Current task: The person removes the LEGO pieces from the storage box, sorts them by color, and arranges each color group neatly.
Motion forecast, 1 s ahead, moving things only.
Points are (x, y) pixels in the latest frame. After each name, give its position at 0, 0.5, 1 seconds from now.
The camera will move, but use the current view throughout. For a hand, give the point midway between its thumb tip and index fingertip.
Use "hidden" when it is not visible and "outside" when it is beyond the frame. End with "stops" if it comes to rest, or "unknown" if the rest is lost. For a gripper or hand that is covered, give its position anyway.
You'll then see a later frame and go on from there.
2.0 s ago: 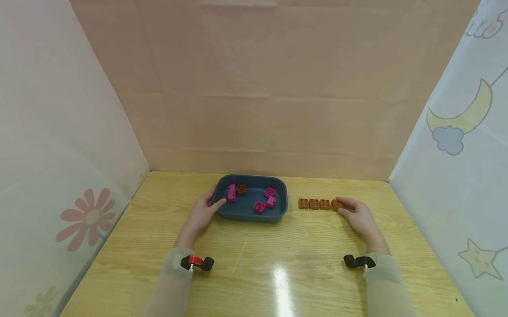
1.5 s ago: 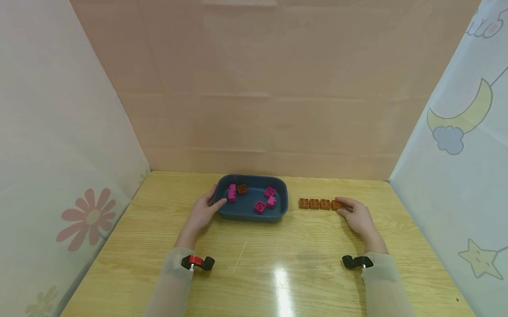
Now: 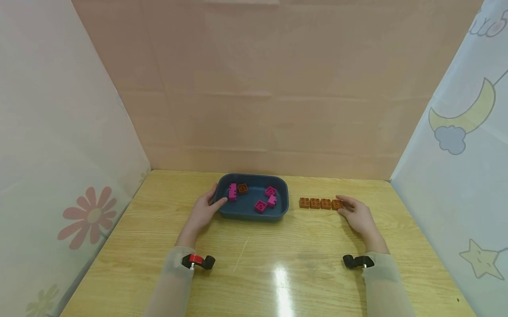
right hand: (344, 203) (341, 195) (290, 187)

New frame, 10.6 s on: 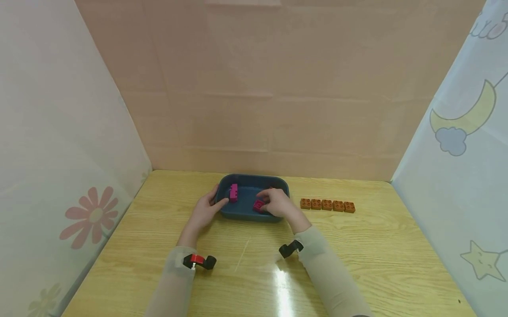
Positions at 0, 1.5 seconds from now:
pink LEGO brick: (259, 204) (266, 187)
right hand: (262, 204) (269, 187)

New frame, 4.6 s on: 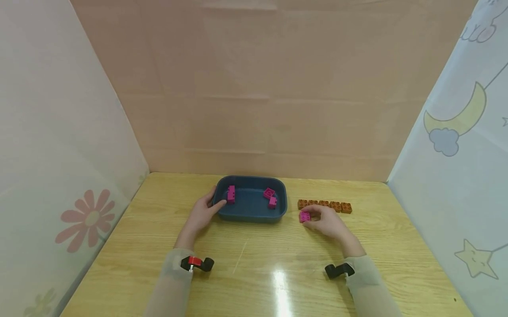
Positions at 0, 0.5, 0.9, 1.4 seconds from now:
right hand: (307, 220) (309, 219) (310, 211) (273, 198)

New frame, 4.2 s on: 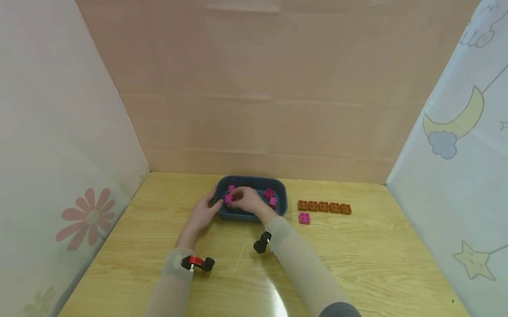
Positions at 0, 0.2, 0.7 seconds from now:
pink LEGO brick: (229, 200) (230, 194) (262, 188)
right hand: (231, 201) (232, 196) (263, 188)

